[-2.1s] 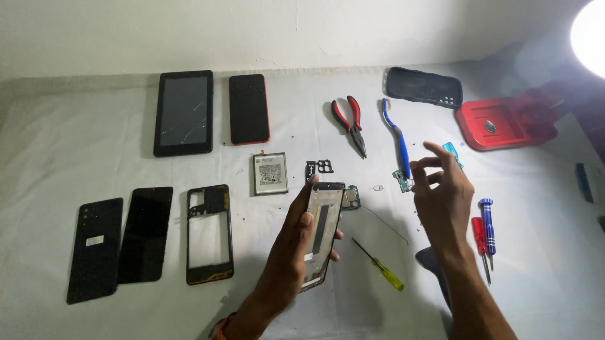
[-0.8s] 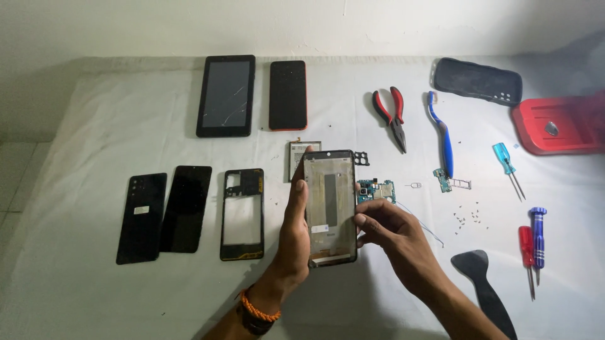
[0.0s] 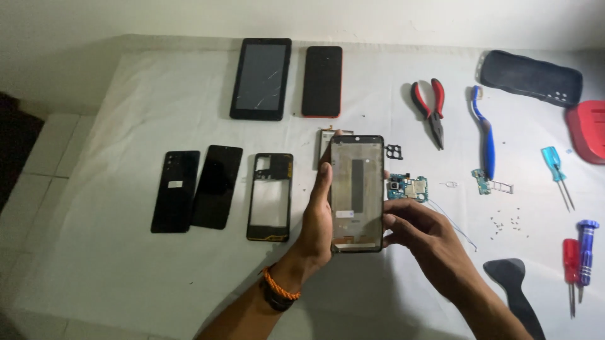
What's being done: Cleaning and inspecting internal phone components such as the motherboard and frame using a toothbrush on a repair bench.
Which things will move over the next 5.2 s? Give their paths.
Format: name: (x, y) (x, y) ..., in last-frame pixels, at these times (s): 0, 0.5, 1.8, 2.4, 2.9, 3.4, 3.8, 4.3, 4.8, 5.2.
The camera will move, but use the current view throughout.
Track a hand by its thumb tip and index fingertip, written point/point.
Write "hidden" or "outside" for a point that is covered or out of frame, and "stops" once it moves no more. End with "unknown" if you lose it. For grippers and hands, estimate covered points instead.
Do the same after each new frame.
phone display chassis with metal plate: (357, 194) (358, 197) (359, 198) (356, 196) (355, 196) (350, 193) (356, 197) (350, 193) (344, 191) (336, 187)
left hand: (323, 163)/(346, 135) (325, 159)/(345, 130) (328, 165)/(346, 136) (326, 164)/(342, 132) (324, 163)/(342, 132) (318, 159)/(337, 129) (325, 163)/(342, 132) (317, 161)/(335, 128) (307, 160)/(324, 126) (299, 157)/(313, 125)
right hand: (384, 217)/(375, 216) (383, 220)/(372, 222) (355, 248)/(364, 219) (358, 245)/(359, 222) (362, 247)/(356, 224) (361, 244)/(355, 220) (351, 253)/(351, 225) (360, 248)/(357, 237) (365, 240)/(358, 237) (375, 238)/(362, 238)

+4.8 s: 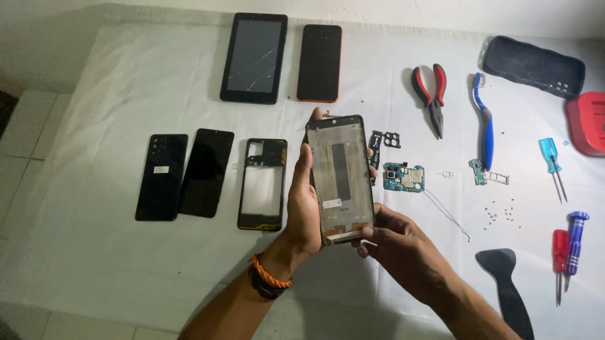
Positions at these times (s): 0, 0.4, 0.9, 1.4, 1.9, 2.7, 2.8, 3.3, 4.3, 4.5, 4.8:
left hand: (304, 146)/(321, 109) (295, 143)/(309, 109) (305, 152)/(316, 116) (314, 155)/(327, 120) (318, 157)/(333, 125) (309, 152)/(327, 122) (310, 152)/(327, 121) (309, 149)/(345, 139) (312, 153)/(327, 124) stops
right hand: (361, 230)/(354, 227) (371, 228)/(357, 228) (337, 248)/(338, 230) (337, 245)/(341, 221) (350, 238)/(339, 234) (340, 242)/(345, 229) (339, 243)/(343, 230) (355, 243)/(350, 233) (350, 232)/(353, 232) (358, 230)/(358, 233) (351, 234)/(349, 224)

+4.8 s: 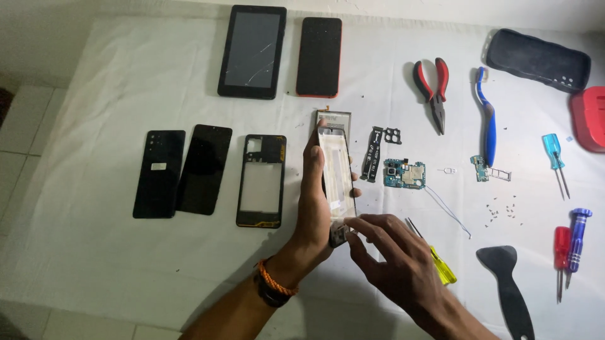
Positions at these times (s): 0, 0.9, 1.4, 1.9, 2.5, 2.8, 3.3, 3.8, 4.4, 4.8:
phone display chassis with metal plate: (337, 184) (338, 186) (382, 155) (389, 155) (386, 160) (381, 156) (349, 151) (330, 142) (332, 219) (332, 236)
orange flex cable with white strip: (346, 225) hidden hidden hidden hidden hidden (410, 185) (449, 167) (452, 169) (431, 177)
left hand: (313, 150)/(327, 124) (316, 152)/(323, 123) (376, 191)/(350, 115) (396, 219)/(379, 138) (400, 221)/(381, 152) (376, 196)/(372, 147) (335, 168)/(334, 115) (331, 148)/(351, 151) (349, 232)/(312, 192) (377, 232)/(347, 193)
right hand: (351, 232)/(349, 222) (349, 229)/(347, 224) (397, 206)/(393, 201) (405, 218)/(411, 209) (416, 225)/(413, 226) (413, 215)/(412, 217) (425, 183)/(415, 179) (464, 163)/(461, 155) (469, 168)/(467, 162) (449, 181)/(448, 174)

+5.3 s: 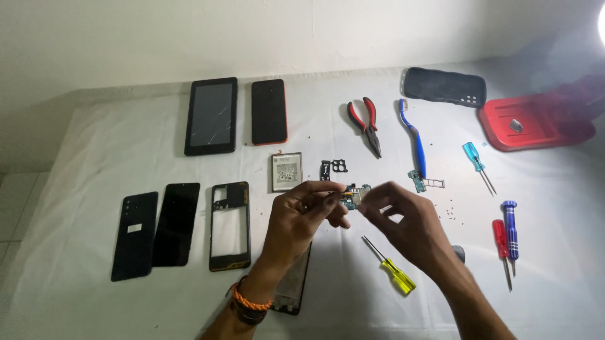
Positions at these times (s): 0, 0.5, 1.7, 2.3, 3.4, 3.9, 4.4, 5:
orange flex cable with white strip: (346, 195) (322, 208) (329, 220) (327, 201) (309, 196) stops
blue and white toothbrush: (415, 138) (415, 138) (415, 138) (414, 138) (337, 223) (336, 223) stops
left hand: (340, 200)/(344, 186) (312, 203)/(321, 190) (344, 230)/(341, 209) (331, 211)/(330, 195) (306, 193)/(303, 188) (306, 191)/(304, 188) (303, 190)/(299, 186) (307, 192)/(304, 190)
right hand: (365, 218)/(363, 203) (366, 235)/(369, 229) (343, 221)/(343, 210) (414, 143)/(421, 134) (334, 232)/(340, 229) (335, 233)/(339, 230) stops

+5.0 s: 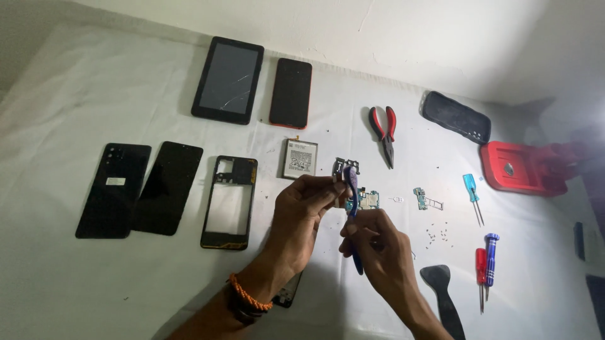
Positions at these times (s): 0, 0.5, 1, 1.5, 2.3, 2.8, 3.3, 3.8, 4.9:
orange flex cable with white strip: (338, 189) (322, 177) (336, 189) (348, 203) (365, 221) (368, 226) (367, 228) (367, 229) (364, 222)
blue and white toothbrush: (354, 217) (371, 207) (440, 154) stops
left hand: (339, 185)/(335, 182) (324, 176)/(320, 166) (333, 176)/(331, 172) (351, 189)/(350, 182) (365, 209)/(368, 207) (361, 208)/(366, 208) (361, 210)/(366, 212) (362, 213)/(365, 212) (366, 222)/(363, 209)
right hand: (351, 229)/(352, 231) (373, 217)/(372, 212) (440, 160)/(444, 154) (353, 204)/(347, 195) (372, 214)/(367, 220) (375, 215)/(370, 225) (372, 217)/(368, 226) (371, 218)/(366, 226) (369, 216)/(363, 209)

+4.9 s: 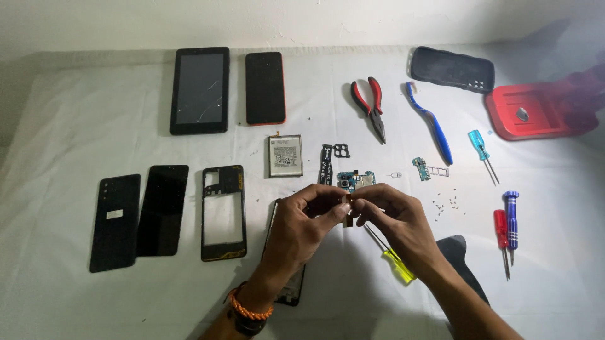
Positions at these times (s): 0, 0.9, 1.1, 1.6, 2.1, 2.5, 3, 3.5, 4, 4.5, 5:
phone display chassis with metal plate: (288, 255) (288, 255) (288, 255) (288, 255) (292, 236) (299, 170) (297, 162) (289, 164) (293, 161) (288, 162) (286, 167)
orange flex cable with white strip: (350, 210) (351, 208) (351, 208) (367, 192) (375, 186) (376, 185) (335, 237) (330, 241) (318, 253) (316, 252) (329, 245)
left hand: (349, 210)/(347, 196) (347, 206)/(347, 194) (347, 207)/(348, 194) (314, 230)/(275, 184) (309, 259)/(269, 208) (281, 180)/(303, 149) (271, 157)/(304, 139) (269, 164)/(313, 155) (274, 170)/(296, 157) (265, 165)/(307, 153) (272, 164)/(309, 154)
right hand: (355, 202)/(348, 195) (356, 203)/(355, 192) (354, 206)/(353, 189) (368, 199)/(373, 193) (378, 192)/(386, 191) (389, 184)/(386, 179) (341, 230)/(329, 218) (332, 234)/(316, 219) (324, 244)/(310, 202) (321, 249)/(314, 195) (330, 242)/(319, 196)

